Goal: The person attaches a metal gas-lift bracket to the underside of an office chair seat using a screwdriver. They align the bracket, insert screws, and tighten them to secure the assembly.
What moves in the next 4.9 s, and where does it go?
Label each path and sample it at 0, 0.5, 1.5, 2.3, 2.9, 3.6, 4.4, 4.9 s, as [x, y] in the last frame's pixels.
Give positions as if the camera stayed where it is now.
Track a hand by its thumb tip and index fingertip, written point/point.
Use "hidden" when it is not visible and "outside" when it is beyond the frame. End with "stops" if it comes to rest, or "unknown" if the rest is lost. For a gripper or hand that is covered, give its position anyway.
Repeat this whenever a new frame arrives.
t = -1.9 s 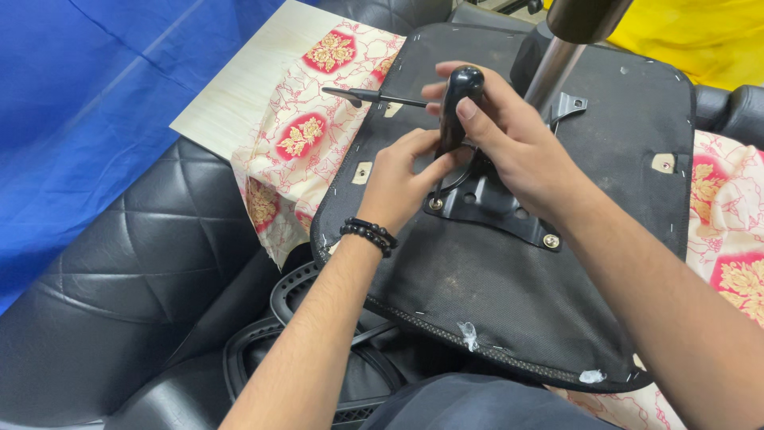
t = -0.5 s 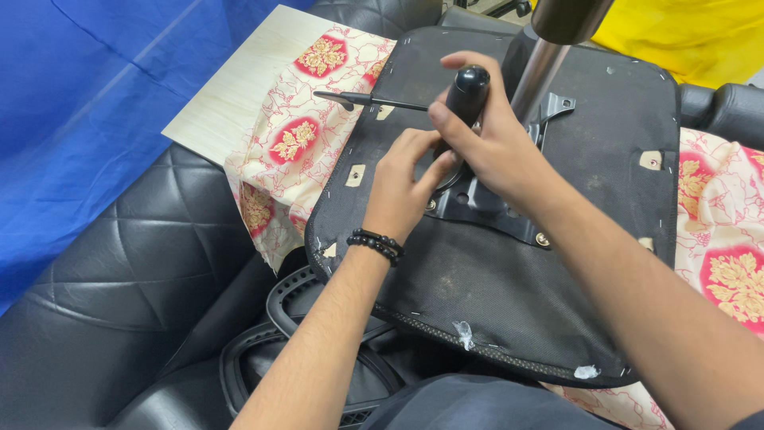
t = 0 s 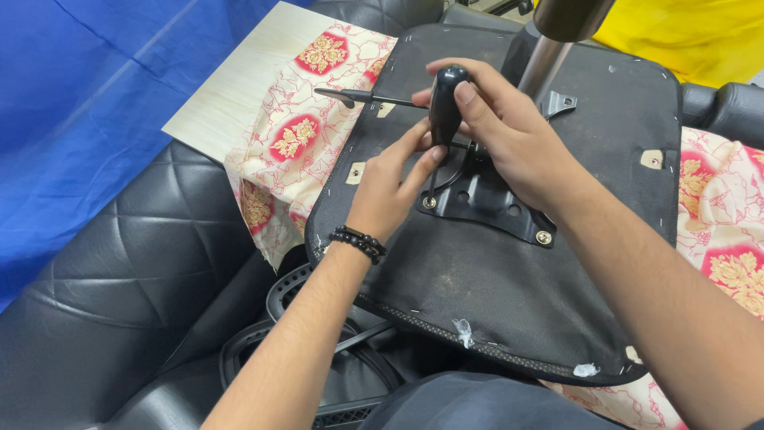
black chair seat with gas-lift bracket: [504, 195] [504, 195] [504, 195] [504, 195] [494, 230] [515, 228] [493, 211] [505, 175]
short black-handled screwdriver: [444, 119] [453, 128] [439, 150] [486, 140] [719, 290] [703, 289] [723, 298] [723, 298]
left hand: [442, 154]/[436, 120] [455, 168]/[445, 139] [415, 229]/[413, 208] [401, 280]/[415, 281] [434, 340]/[434, 332] [441, 319]/[423, 315] [374, 294]/[383, 292] [387, 271]/[392, 271]
right hand: [442, 102]/[449, 73] [417, 123]/[442, 78] [430, 132]/[447, 95] [520, 103]/[556, 78] outside [693, 328]/[701, 305] [684, 167]/[686, 160] [617, 85]/[616, 99]

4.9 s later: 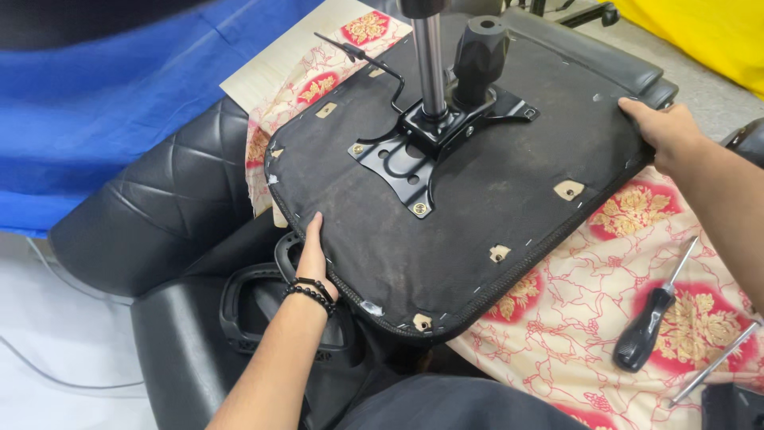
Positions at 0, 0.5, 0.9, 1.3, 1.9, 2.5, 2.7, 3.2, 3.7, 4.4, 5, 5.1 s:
black chair seat with gas-lift bracket: [460, 161] [463, 157] [463, 163] [438, 173] [422, 171] [437, 169] [431, 173] [425, 178] [455, 178] stops
left hand: [318, 212]/[342, 224] [313, 207]/[317, 230] [304, 213]/[310, 236] [267, 175]/[273, 191] [311, 108]/[310, 125] [346, 92]/[330, 99] [339, 115]/[325, 100] [431, 250]/[424, 208] [633, 412]/[645, 385] outside outside outside
right hand: [622, 98]/[629, 115] [595, 95]/[604, 122] [601, 102]/[610, 116] [605, 148]/[605, 161] [594, 261]/[593, 279] [571, 303]/[571, 325] [565, 298]/[569, 322] [532, 314]/[543, 331] outside/[663, 428] outside outside outside

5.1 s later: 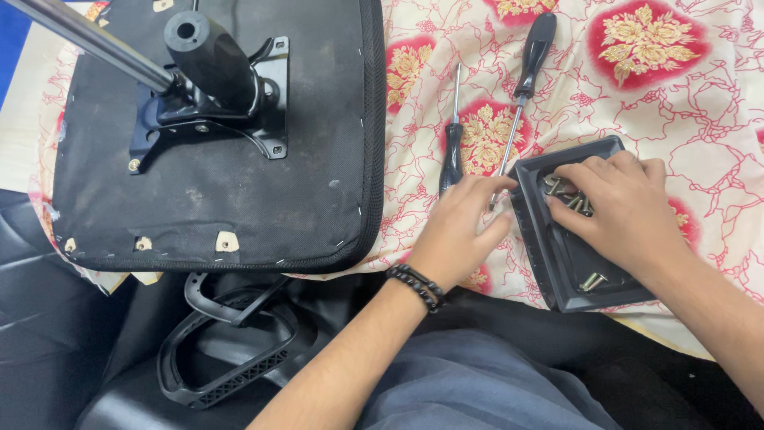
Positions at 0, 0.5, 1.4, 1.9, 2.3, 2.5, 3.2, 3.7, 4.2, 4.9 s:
brass screw: hidden [393, 186] [270, 132] [292, 101] [269, 129] [273, 127] [275, 133] [271, 134] [259, 133] [263, 137]
left hand: [509, 218]/[508, 186] [322, 191]/[309, 163] [282, 144]/[277, 124] [269, 128]/[259, 136] [266, 132]/[258, 137] [267, 139]/[258, 134] [284, 151]/[267, 136] [281, 144]/[271, 136] [284, 146]/[269, 137] [287, 150]/[263, 137]
right hand: [551, 206]/[561, 176] [406, 185]/[397, 184] [285, 136]/[287, 128] [296, 101]/[295, 103] [275, 129]/[270, 129] [277, 129]/[276, 129] [284, 130]/[287, 128] [279, 136]/[285, 127] [272, 141]/[275, 127] [274, 145]/[283, 133]

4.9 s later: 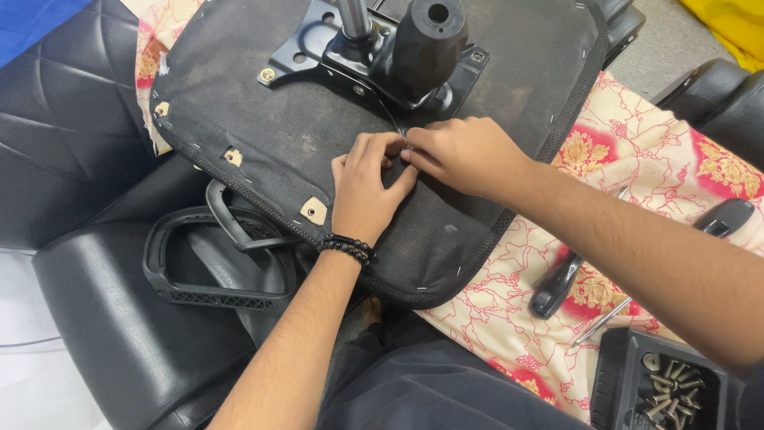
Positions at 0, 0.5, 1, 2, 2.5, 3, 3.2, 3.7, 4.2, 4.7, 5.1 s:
short black-handled screwdriver: [568, 268] [568, 268] [586, 266] [558, 105] [458, 89] [426, 93] [397, 94] [386, 88] [402, 88] [387, 85] [389, 77]
left hand: [416, 171]/[402, 144] [416, 167]/[411, 151] [420, 165]/[413, 151] [409, 161]/[412, 144] [415, 167]/[410, 142] [412, 153]/[406, 138] [411, 144]/[407, 127] [407, 137]/[405, 129] [411, 131]/[405, 128] [413, 135]/[403, 121] [413, 131]/[400, 122]
right hand: [407, 158]/[421, 149] [551, 167]/[556, 182] [574, 284]/[552, 253] [485, 74]/[489, 56] [424, 91]/[437, 64] [411, 109]/[415, 48] [393, 117]/[389, 53] [396, 118]/[375, 76] [404, 101]/[397, 66] [380, 105]/[394, 53] [389, 101]/[392, 40]

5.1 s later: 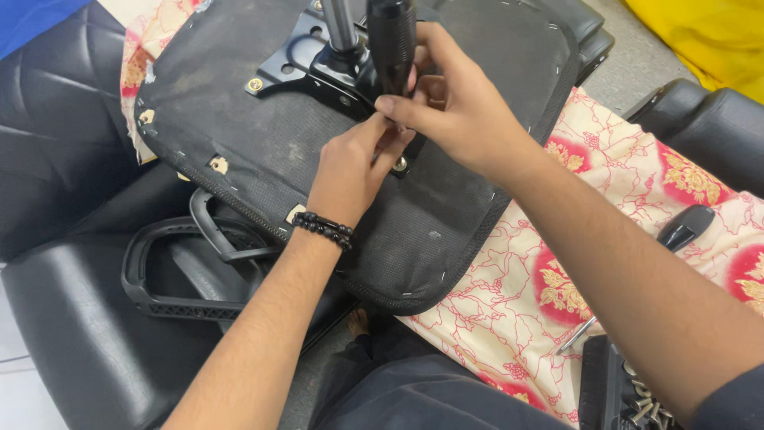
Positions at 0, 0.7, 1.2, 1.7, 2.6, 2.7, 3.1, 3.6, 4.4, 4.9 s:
short black-handled screwdriver: [393, 72] [400, 76] [400, 82] [393, 71] [404, 68] [408, 68] [424, 83] [429, 72] [410, 87] [457, 87]
left hand: [406, 138]/[394, 130] [403, 141]/[398, 131] [401, 143]/[399, 132] [405, 122]/[396, 109] [405, 133]/[404, 121] [406, 136]/[404, 124] [418, 138]/[417, 127] [421, 136]/[416, 126] [416, 143]/[412, 133] [426, 138]/[421, 125]
right hand: [385, 106]/[389, 50] [396, 110]/[390, 72] [376, 113]/[407, 76] [379, 96]/[385, 65] [404, 107]/[394, 71] [408, 107]/[402, 71] [431, 117]/[415, 90] [437, 104]/[426, 76] [428, 106]/[415, 86] [430, 127]/[423, 80]

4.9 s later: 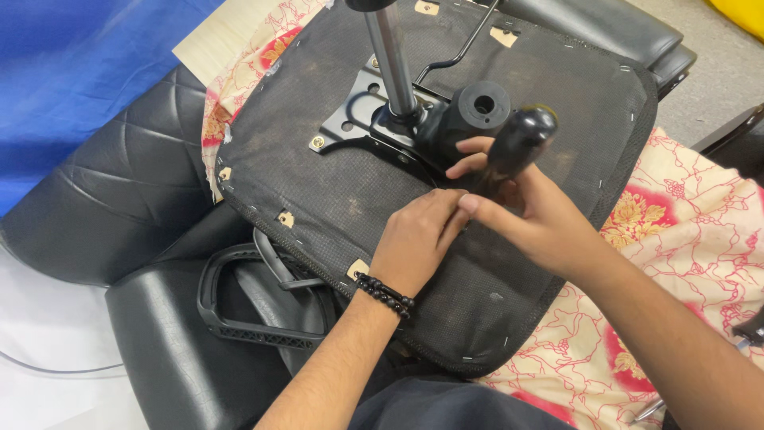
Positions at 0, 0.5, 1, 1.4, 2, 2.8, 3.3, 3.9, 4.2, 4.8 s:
short black-handled screwdriver: [501, 165] [453, 165] [453, 164] [452, 162] [461, 176] [493, 168] [488, 177] [685, 226] [660, 245] [656, 256]
left hand: [467, 210]/[462, 195] [456, 213]/[455, 204] [461, 217]/[447, 212] [461, 220]/[451, 216] [461, 223]/[458, 208] [468, 224]/[461, 210] [465, 225]/[459, 220] [346, 257]/[286, 248] [338, 248]/[326, 260] [333, 252]/[347, 257]
right hand: [472, 206]/[465, 156] [467, 198]/[457, 160] [455, 199]/[453, 167] [463, 201]/[456, 172] [447, 204]/[464, 184] [454, 187]/[482, 169] [454, 198]/[487, 175] [659, 214]/[666, 224] [642, 238]/[667, 234] outside

